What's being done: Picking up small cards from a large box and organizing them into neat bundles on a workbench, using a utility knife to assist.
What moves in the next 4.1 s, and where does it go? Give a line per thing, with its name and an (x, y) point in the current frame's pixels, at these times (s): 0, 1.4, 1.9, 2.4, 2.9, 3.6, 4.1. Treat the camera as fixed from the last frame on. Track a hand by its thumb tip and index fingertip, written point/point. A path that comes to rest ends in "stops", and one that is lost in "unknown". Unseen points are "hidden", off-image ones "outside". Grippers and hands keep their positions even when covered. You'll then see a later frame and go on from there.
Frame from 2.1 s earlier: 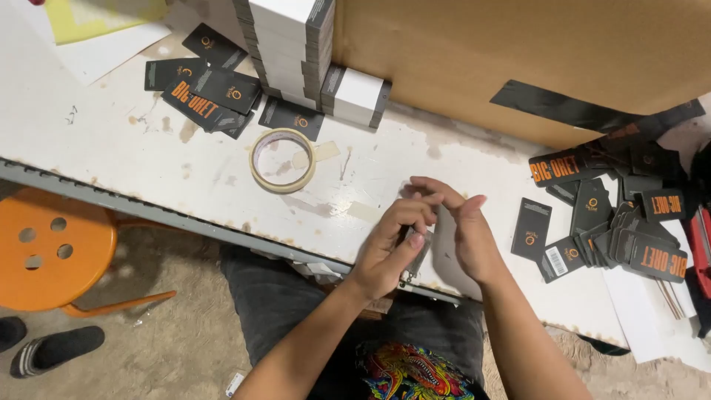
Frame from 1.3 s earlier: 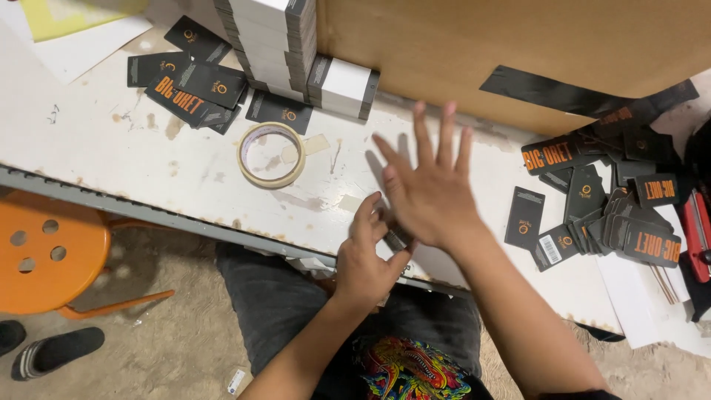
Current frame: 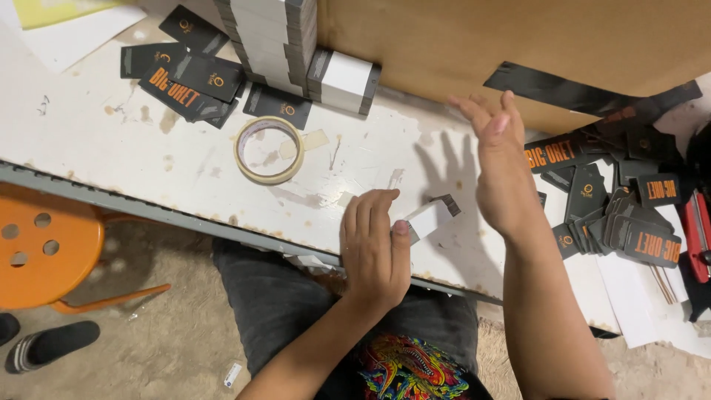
bundle of black cards with white paper band: (429, 219) (435, 260) (435, 259) (424, 259) (403, 224) (383, 219) (398, 211)
left hand: (398, 222)/(402, 198) (431, 285)/(417, 216) (420, 282)/(425, 214) (413, 285)/(411, 220) (377, 240)/(377, 212) (384, 228)/(379, 193) (371, 213)/(349, 173)
right hand: (509, 120)/(450, 102) (440, 283)/(438, 248) (438, 280)/(428, 218) (429, 287)/(424, 221) (423, 206)/(387, 218) (403, 223)/(411, 173) (394, 239)/(394, 183)

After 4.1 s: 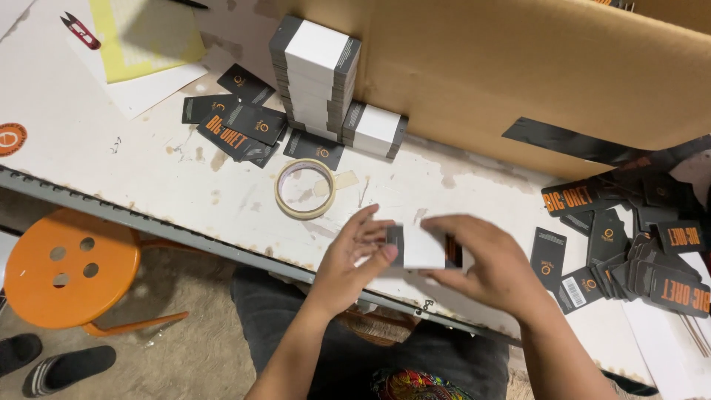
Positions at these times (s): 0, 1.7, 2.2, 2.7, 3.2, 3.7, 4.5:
bundle of black cards with white paper band: (424, 247) (381, 116) stops
right hand: (420, 273)/(422, 221) (409, 143)/(411, 131) (412, 141)/(413, 127) (409, 142)/(413, 131) (397, 146)/(409, 137) (425, 129)/(407, 134) (483, 185)/(487, 164)

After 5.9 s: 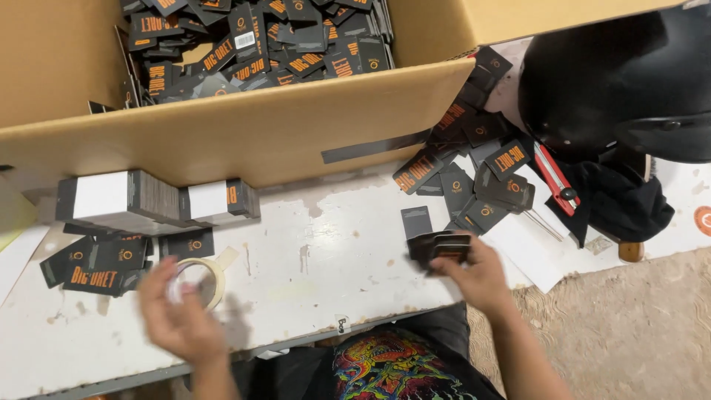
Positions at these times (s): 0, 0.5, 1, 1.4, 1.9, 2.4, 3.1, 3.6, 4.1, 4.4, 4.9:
stack of black and orange cards: (440, 248) (361, 266) (354, 269) (342, 277) (359, 277) (367, 278) (368, 288) (351, 301) (366, 294) (367, 310) (375, 293)
left hand: (204, 286)/(185, 267) (336, 255)/(356, 238) (342, 261)/(358, 245) (329, 268)/(354, 257) (351, 268)/(360, 262) (352, 269)/(363, 261) (335, 262)/(366, 253) (322, 264)/(362, 254) (370, 325)/(378, 289) (368, 295)/(377, 294) (352, 306)/(377, 268)
right hand: (431, 264)/(436, 246) (369, 268)/(379, 253) (368, 259)/(368, 249) (349, 278)/(332, 246) (369, 270)/(374, 234) (381, 272)/(389, 246) (370, 282)/(371, 251) (334, 339)/(319, 272) (362, 345)/(344, 251) (355, 342)/(340, 264) (393, 278)/(388, 269)

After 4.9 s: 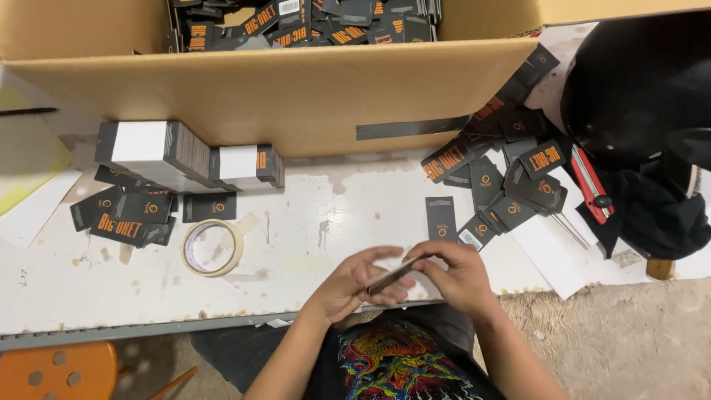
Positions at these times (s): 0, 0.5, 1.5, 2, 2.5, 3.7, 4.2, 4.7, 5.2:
stack of black and orange cards: (394, 276) (359, 244) (365, 242) (364, 242) (371, 245) (369, 248) (371, 247) stops
small bunch of black cards with orange logo: (537, 189) (527, 193) (445, 221) (457, 200) (412, 231) stops
left hand: (373, 283)/(400, 250) (368, 229)/(381, 235) (370, 231)/(385, 233) (369, 230)/(384, 232) (402, 243)/(398, 242) (400, 239)/(400, 251) (399, 237)/(405, 250) (397, 243)/(405, 251) (397, 251)/(407, 244)
right hand: (416, 262)/(412, 252) (513, 209)/(524, 196) (473, 228)/(477, 213) (473, 216)/(478, 204) (429, 254)/(427, 238) (417, 260)/(418, 234) (421, 255)/(417, 228) (426, 255)/(419, 250) (425, 254)/(416, 260)

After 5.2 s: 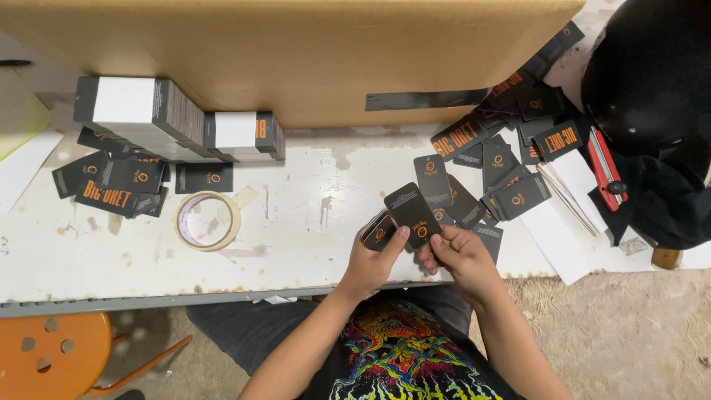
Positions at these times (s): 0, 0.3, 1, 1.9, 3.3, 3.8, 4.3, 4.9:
stack of black and orange cards: (379, 232) (376, 229) (400, 234) (397, 242) (397, 242) (392, 236) (395, 232) (400, 239)
left hand: (403, 232)/(414, 225) (382, 216)/(400, 230) (389, 220)/(422, 244) (414, 263)/(409, 212) (423, 273)/(419, 235) (417, 257)/(411, 226) (418, 263)/(409, 229) (414, 266)/(408, 225)
right hand: (431, 236)/(420, 242) (444, 228)/(435, 223) (400, 234)/(412, 208) (422, 202)/(437, 191) (425, 258)/(438, 227) (456, 216)/(465, 202) (414, 241)/(424, 231) (423, 242)/(431, 218)

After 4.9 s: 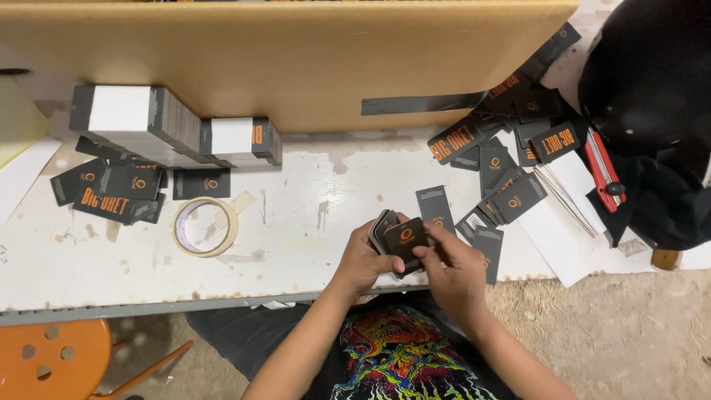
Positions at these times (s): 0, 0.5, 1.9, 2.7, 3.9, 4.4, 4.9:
left hand: (411, 270)/(405, 228) (416, 282)/(420, 241) (414, 260)/(421, 236) (423, 283)/(417, 253) (417, 269)/(418, 244) (417, 264)/(420, 240) (416, 263)/(419, 239)
right hand: (419, 246)/(427, 222) (392, 295)/(408, 260) (438, 208)/(428, 203) (411, 311)/(409, 251) (471, 180)/(475, 157) (486, 154)/(492, 126) (523, 163)/(511, 142)

